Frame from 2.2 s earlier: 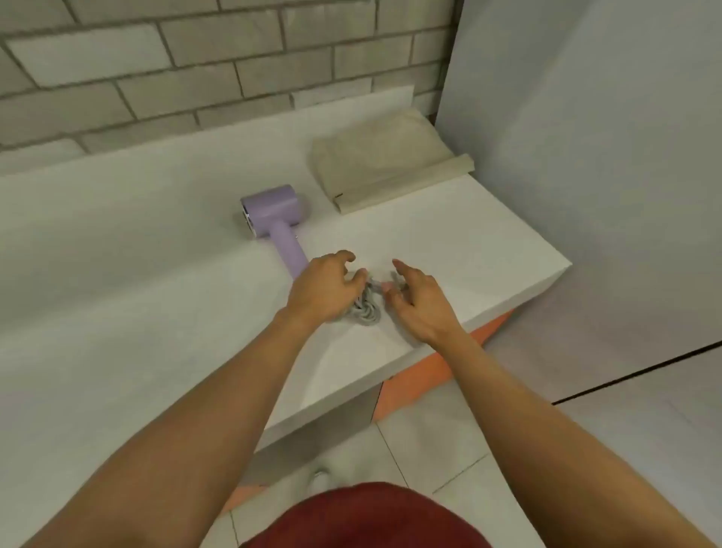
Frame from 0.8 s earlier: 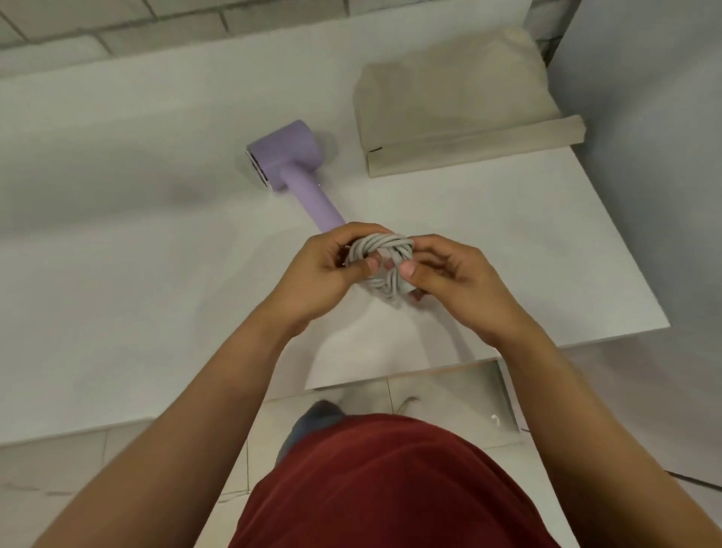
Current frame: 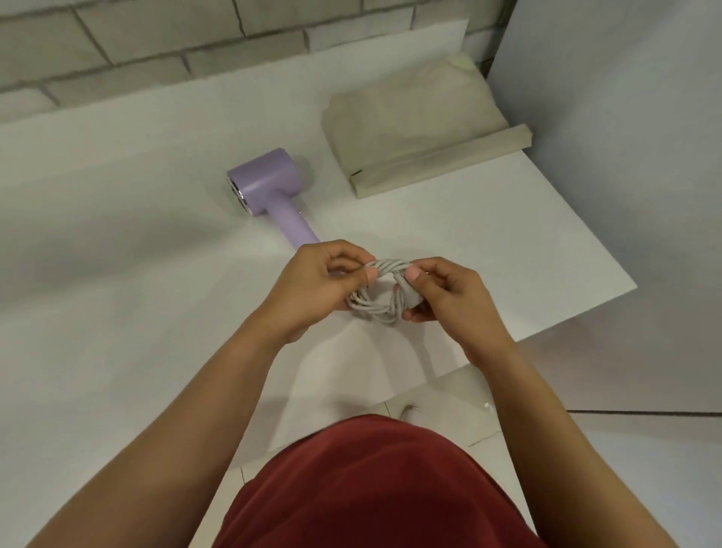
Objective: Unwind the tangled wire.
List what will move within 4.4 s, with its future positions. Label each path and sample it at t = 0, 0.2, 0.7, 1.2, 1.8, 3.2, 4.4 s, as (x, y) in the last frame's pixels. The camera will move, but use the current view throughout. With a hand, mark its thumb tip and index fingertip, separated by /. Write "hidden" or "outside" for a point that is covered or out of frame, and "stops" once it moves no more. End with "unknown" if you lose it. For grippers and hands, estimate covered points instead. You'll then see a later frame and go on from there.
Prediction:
grey coiled power cord: (381, 290) (375, 281) (381, 282) (385, 275) (373, 278) (384, 259) (395, 260)
left hand: (375, 273)/(372, 265) (365, 260)/(365, 257) (368, 255)/(369, 264) (369, 255)/(368, 248) (352, 228)/(363, 221) (373, 246)/(369, 238) (384, 282)/(398, 248)
right hand: (410, 271)/(401, 273) (398, 298)/(393, 267) (393, 288)/(407, 275) (398, 264)/(405, 240) (404, 257)/(390, 261) (411, 237)/(394, 237) (412, 230)/(398, 248)

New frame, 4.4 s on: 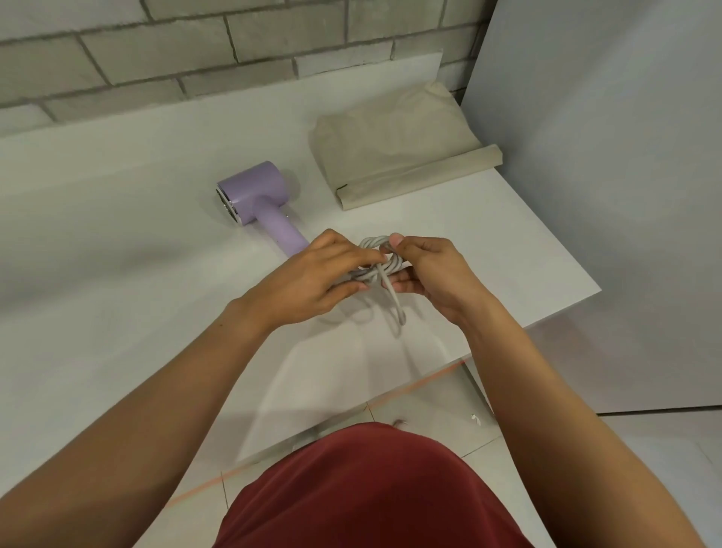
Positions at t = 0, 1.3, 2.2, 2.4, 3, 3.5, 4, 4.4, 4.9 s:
grey coiled power cord: (378, 263) (359, 271) (333, 284) (337, 287) (326, 294) (325, 289) (328, 288) (330, 291) (314, 295)
left hand: (367, 283)/(381, 252) (339, 252)/(357, 240) (331, 280)/(335, 256) (329, 276)/(335, 258) (336, 285)/(339, 269) (330, 278)/(337, 266) (342, 294)/(340, 269) (341, 281)/(345, 270) (320, 268)/(332, 271)
right hand: (393, 236)/(381, 253) (424, 246)/(399, 231) (353, 280)/(354, 267) (373, 283)/(369, 271) (346, 279)/(349, 261) (391, 256)/(385, 252) (358, 244)/(367, 243) (381, 265)/(360, 228) (377, 241)/(373, 237)

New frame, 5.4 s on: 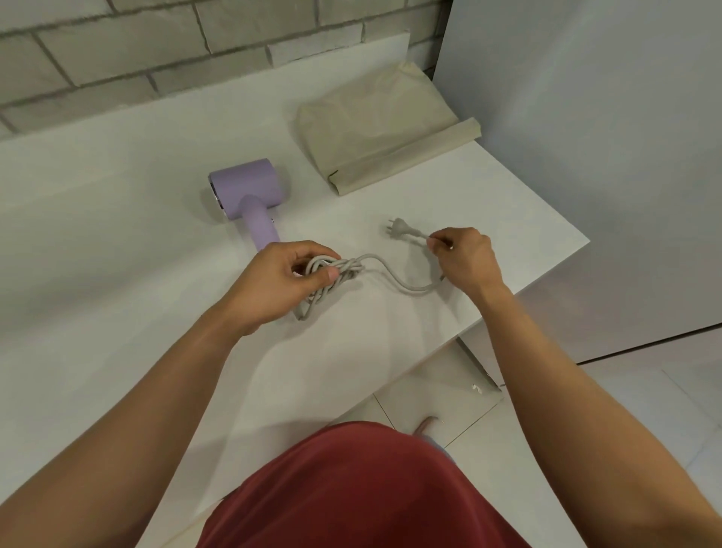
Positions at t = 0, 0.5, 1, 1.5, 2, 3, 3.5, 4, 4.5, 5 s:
grey coiled power cord: (336, 275) (349, 274) (349, 266) (346, 280) (349, 270) (343, 285) (343, 278) (347, 286) (343, 268) (349, 267)
left hand: (336, 270)/(342, 264) (345, 288)/(358, 269) (346, 305)/(358, 282) (336, 257)/(346, 275) (339, 254)/(345, 258) (333, 248)/(335, 263) (321, 236)/(316, 251) (339, 255)/(351, 254) (308, 213)/(307, 220) (314, 180)/(298, 193)
right hand: (437, 242)/(429, 248) (370, 233)/(360, 233) (369, 257)/(353, 252) (368, 269)/(358, 261) (362, 249)/(364, 247) (364, 283)/(364, 267) (362, 283)/(347, 254) (364, 282)/(355, 261) (357, 256)/(349, 248) (360, 252)/(353, 249)

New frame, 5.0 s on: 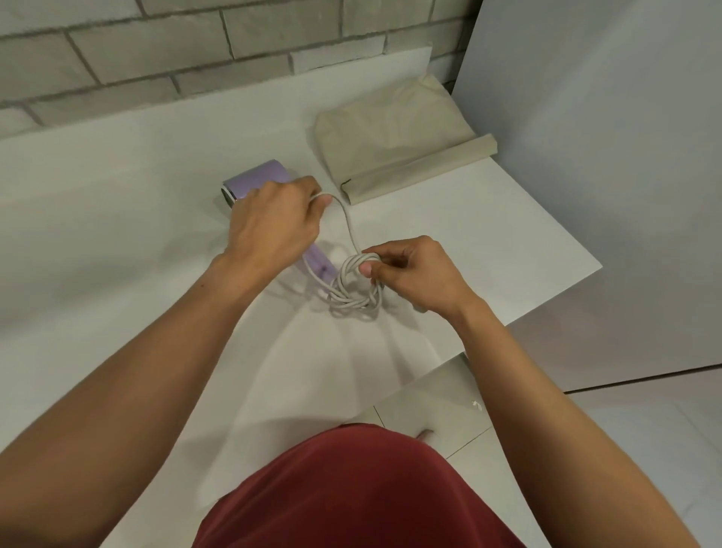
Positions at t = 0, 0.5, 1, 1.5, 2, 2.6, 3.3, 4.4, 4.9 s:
left hand: (326, 190)/(309, 202) (331, 258)/(347, 239) (316, 206)/(300, 210) (274, 187)/(283, 197) (210, 277)/(226, 287) (213, 304)/(221, 313) (286, 306)/(274, 268) (333, 271)/(331, 251) (343, 246)/(352, 247)
right hand: (367, 265)/(360, 261) (360, 272)/(355, 269) (364, 267)/(358, 268) (370, 271)/(362, 265) (373, 252)/(366, 249) (361, 250)/(352, 247) (365, 245)/(353, 243) (375, 277)/(371, 257) (380, 283)/(370, 271)

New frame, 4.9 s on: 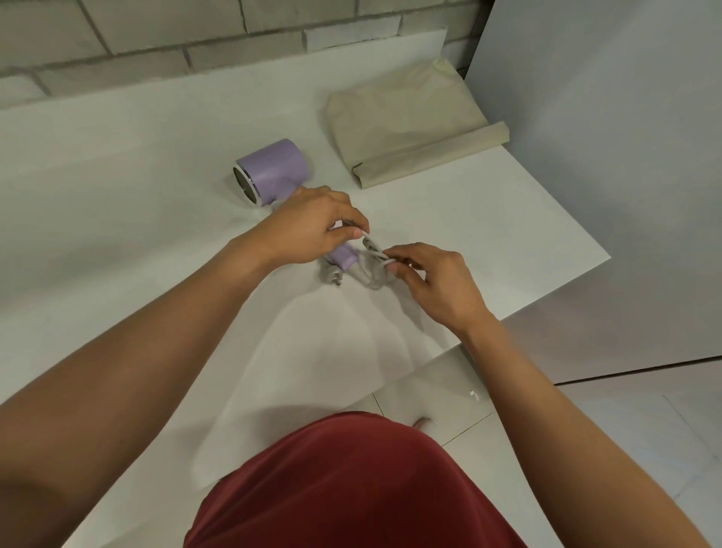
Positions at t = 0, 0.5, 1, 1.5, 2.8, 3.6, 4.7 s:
grey coiled power cord: (377, 260) (379, 269) (378, 265) (381, 263) (380, 247) (363, 257) (361, 249)
left hand: (358, 227)/(366, 229) (372, 247)/(380, 249) (381, 254)/(377, 234) (385, 256)/(371, 244) (372, 231)/(371, 222) (365, 232)/(352, 246) (360, 227)/(356, 237)
right hand: (393, 265)/(384, 253) (385, 258)/(378, 255) (392, 255)/(399, 242) (410, 267)/(401, 253) (450, 209)/(443, 210) (385, 251)/(383, 235) (388, 241)/(383, 227)

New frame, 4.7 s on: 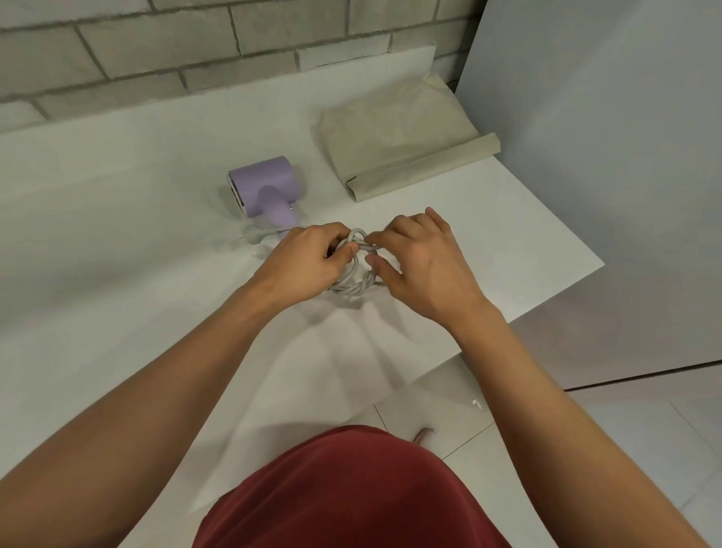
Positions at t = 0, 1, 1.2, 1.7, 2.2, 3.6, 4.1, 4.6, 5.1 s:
grey coiled power cord: (354, 263) (355, 270) (356, 271) (355, 269) (353, 263) (358, 251) (352, 246) (361, 248) (355, 264)
left hand: (353, 242)/(350, 251) (361, 264)/(361, 260) (363, 268)/(358, 269) (363, 258)/(361, 265) (346, 260)/(354, 258) (337, 248)/(332, 214) (343, 227)/(351, 223) (363, 244)/(353, 218) (354, 215)/(347, 246)
right hand: (381, 254)/(375, 241) (426, 189)/(417, 198) (434, 174)/(424, 185) (388, 244)/(363, 217) (450, 174)/(444, 180) (382, 237)/(373, 238) (385, 246)/(380, 238) (371, 243)/(390, 237) (357, 258)/(377, 269)

